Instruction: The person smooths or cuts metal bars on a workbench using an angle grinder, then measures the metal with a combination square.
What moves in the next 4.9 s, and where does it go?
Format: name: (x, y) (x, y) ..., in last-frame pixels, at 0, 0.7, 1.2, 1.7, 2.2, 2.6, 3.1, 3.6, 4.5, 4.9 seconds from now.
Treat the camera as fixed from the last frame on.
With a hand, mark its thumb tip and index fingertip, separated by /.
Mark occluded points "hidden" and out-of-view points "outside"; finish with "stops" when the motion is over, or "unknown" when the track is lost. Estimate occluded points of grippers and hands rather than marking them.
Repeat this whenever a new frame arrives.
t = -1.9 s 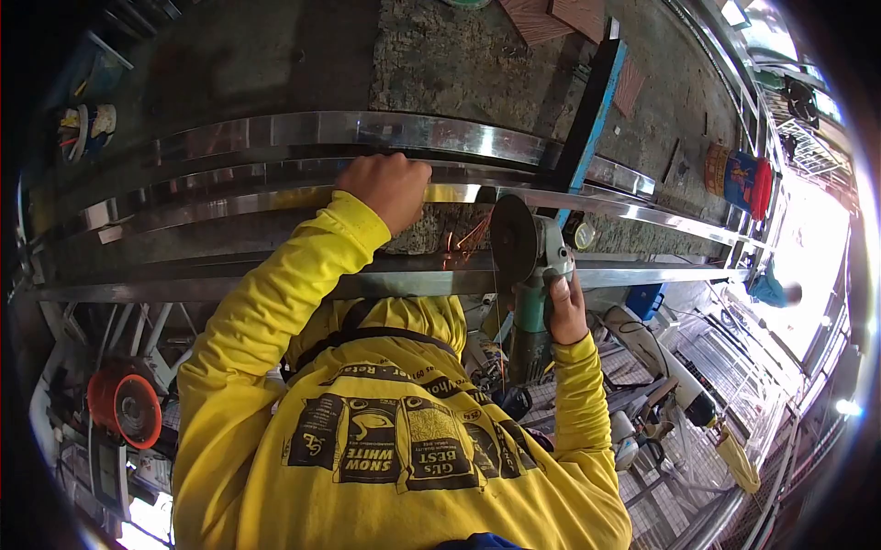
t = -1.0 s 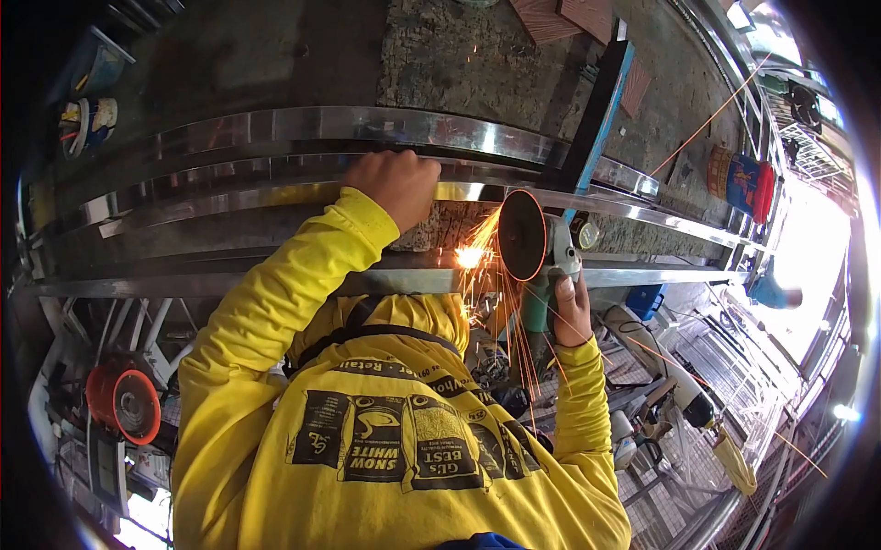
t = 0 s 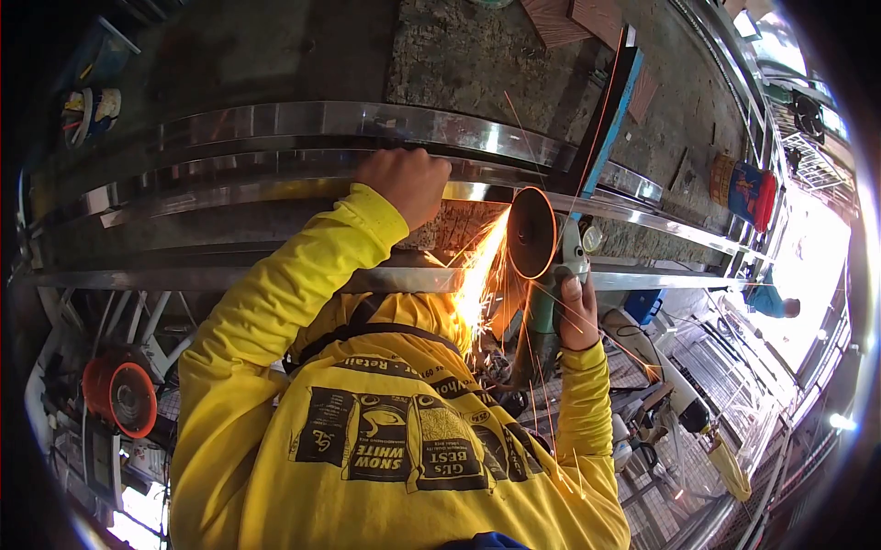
green angle grinder: (549, 271) (551, 271) (552, 268) (553, 267) (553, 265) (552, 269) (552, 269) (573, 278) (547, 285) (537, 288)
left hand: (429, 184)/(424, 183) (431, 182)/(426, 182) (432, 182)/(427, 181) (432, 180)/(427, 182) (434, 180)/(429, 181) (433, 181)/(428, 182) (433, 182)/(427, 184) (430, 189)/(433, 179) (421, 210)/(420, 190) (422, 210)/(419, 192)
right hand: (569, 276)/(565, 244) (566, 277)/(565, 250) (573, 273)/(566, 244) (569, 274)/(566, 248) (568, 272)/(558, 252) (572, 268)/(559, 249) (573, 267)/(561, 244) (619, 285)/(576, 260) unknown

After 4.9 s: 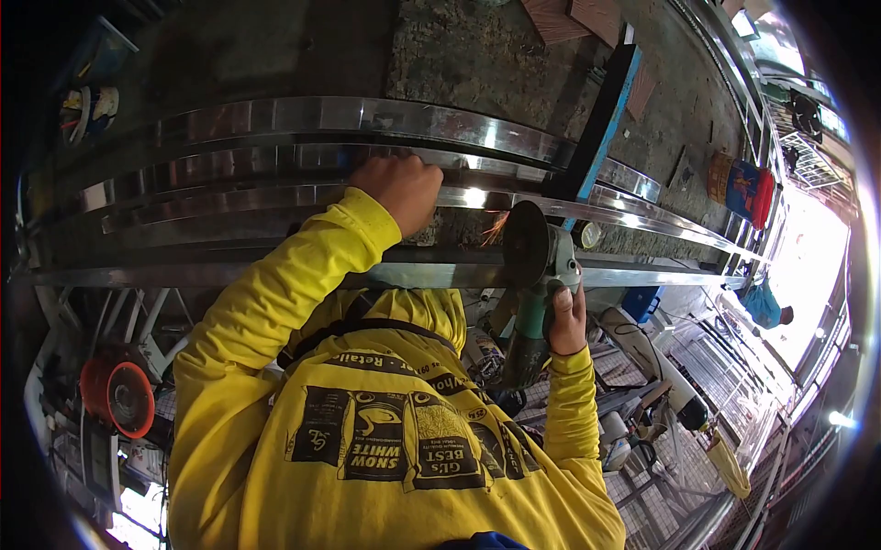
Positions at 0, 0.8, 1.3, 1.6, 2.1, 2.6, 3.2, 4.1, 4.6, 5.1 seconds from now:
green angle grinder: (537, 283) (545, 279) (549, 275) (547, 277) (545, 278) (546, 274) (547, 268) (539, 290) (536, 286) (535, 285)
right hand: (563, 290)/(555, 258) (564, 284)/(564, 252) (566, 280)/(568, 247) (568, 281)/(563, 251) (568, 281)/(564, 250) (572, 277)/(558, 257) (580, 266)/(557, 248) (566, 302)/(559, 266) (563, 298)/(556, 260) (553, 294)/(553, 256)

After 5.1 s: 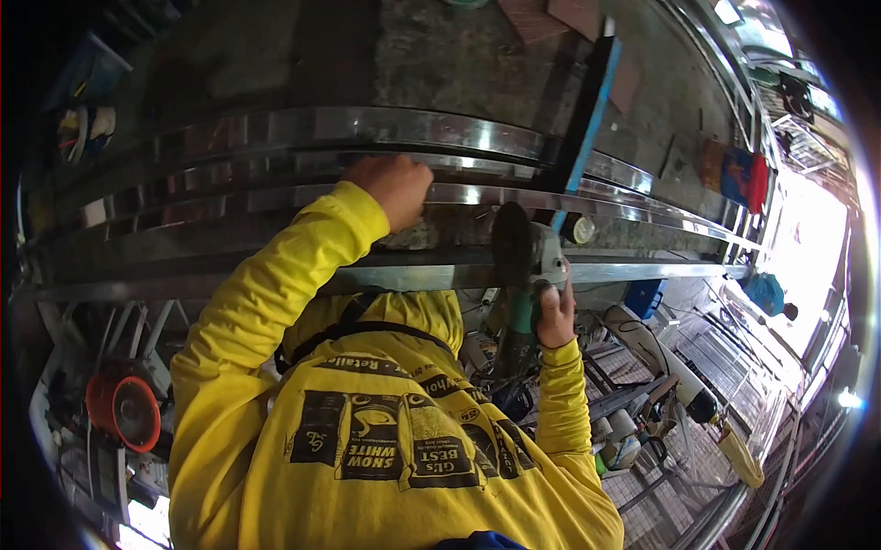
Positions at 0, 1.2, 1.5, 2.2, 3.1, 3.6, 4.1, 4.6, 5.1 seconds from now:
green angle grinder: (526, 280) (548, 309) (544, 305) (543, 305) (540, 304) (535, 299) (533, 298) (528, 295) (536, 285)
long shiny steel bar: (465, 195) (511, 200) (511, 197) (517, 195) (518, 193) (518, 191) (518, 192) (502, 197) (485, 198)
left hand: (404, 201)/(407, 189) (420, 210)/(420, 180) (422, 211)/(421, 180) (430, 213)/(421, 184) (431, 216)/(421, 182) (432, 215)/(422, 184) (432, 215)/(421, 185) (423, 206)/(415, 182) (417, 207)/(411, 191)
right hand: (544, 288)/(543, 251) (568, 323)/(557, 273) (562, 318)/(556, 268) (560, 322)/(552, 275) (557, 320)/(549, 272) (551, 315)/(546, 266) (550, 312)/(546, 263) (557, 305)/(544, 274) (564, 291)/(551, 261)

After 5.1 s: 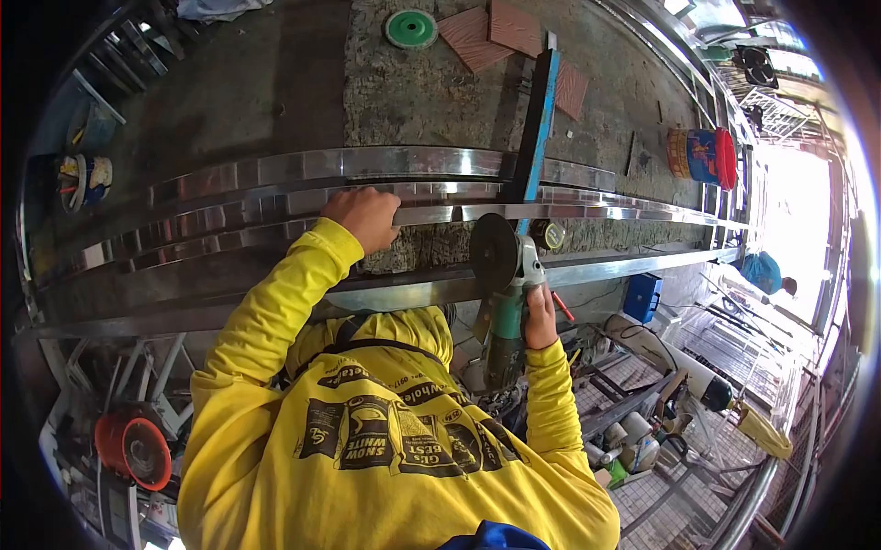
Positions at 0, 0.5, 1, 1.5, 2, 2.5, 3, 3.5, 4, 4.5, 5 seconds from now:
left hand: (390, 229)/(384, 215) (391, 230)/(383, 214) (403, 225)/(402, 199) (400, 230)/(391, 206) (399, 229)/(391, 206) (402, 226)/(399, 203) (391, 229)/(389, 213) stops
right hand: (534, 286)/(521, 263) (538, 289)/(514, 268) (521, 299)/(514, 266) (528, 305)/(512, 261) (534, 304)/(515, 263) (533, 287)/(515, 267) (533, 277)/(517, 255) (526, 276)/(516, 252) (526, 274)/(517, 248) (530, 272)/(517, 252) (532, 264)/(523, 245)

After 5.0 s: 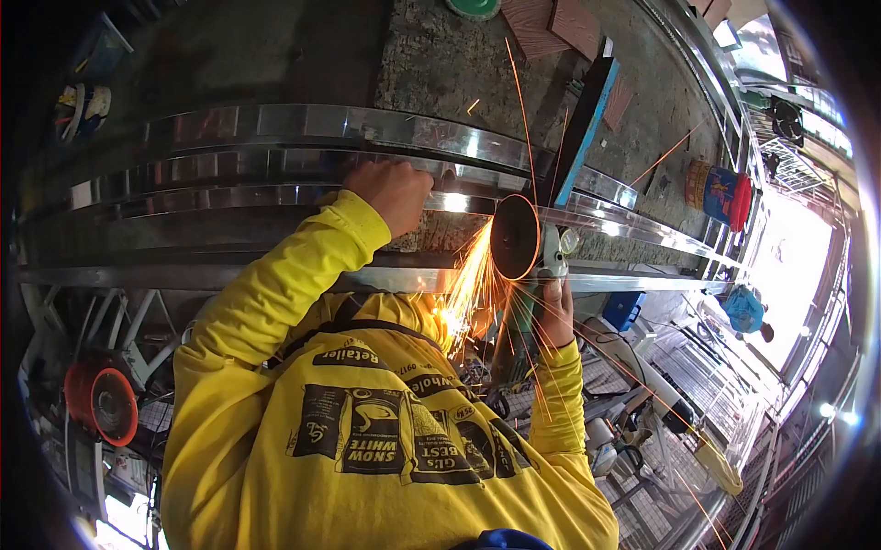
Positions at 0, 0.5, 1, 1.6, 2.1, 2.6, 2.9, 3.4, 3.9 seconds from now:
right hand: (557, 277)/(546, 252) (555, 274)/(548, 249) (546, 281)/(548, 257) (560, 270)/(545, 253) (553, 271)/(547, 249) (557, 271)/(543, 255) (563, 263)/(538, 246) (576, 293)/(558, 264) (548, 300)/(539, 267)

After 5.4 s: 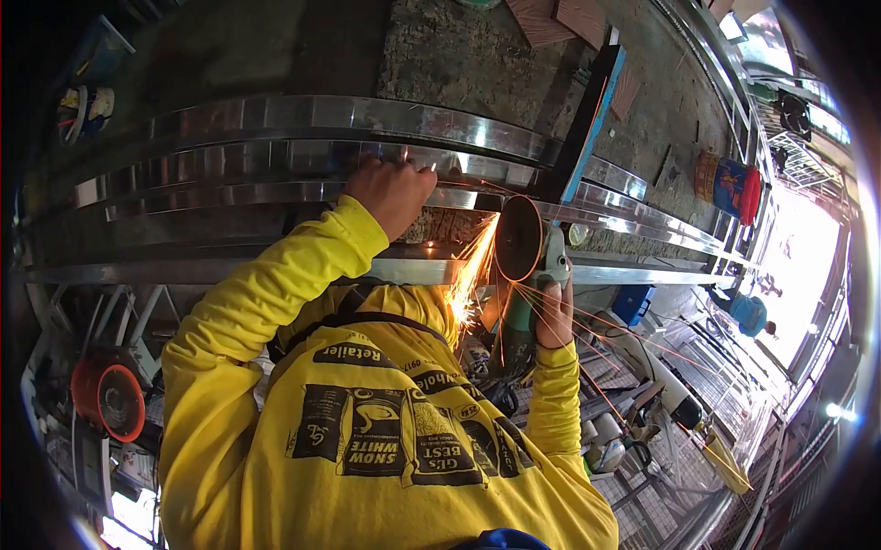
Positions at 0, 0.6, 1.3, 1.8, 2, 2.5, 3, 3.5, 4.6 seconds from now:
green angle grinder: (527, 278) (533, 275) (531, 274) (531, 271) (531, 271) (533, 269) (536, 265) (536, 265) (530, 322)
long shiny steel bar: (471, 201) (472, 200) (472, 201) (471, 200) (471, 199) (471, 200) (472, 201) (472, 202) (508, 200)
left hand: (410, 189)/(411, 185) (409, 190)/(409, 185) (410, 188)/(410, 184) (410, 187)/(408, 183) (411, 188)/(409, 184) (410, 187)/(412, 181) (417, 185)/(418, 180) (417, 186)/(415, 180) (392, 241)/(392, 222)
right hand: (557, 284)/(547, 252) (551, 282)/(553, 255) (555, 278)/(551, 249) (557, 274)/(552, 242) (555, 276)/(550, 248) (549, 274)/(554, 246) (560, 269)/(557, 244) (559, 269)/(555, 240) (551, 334)/(548, 287)

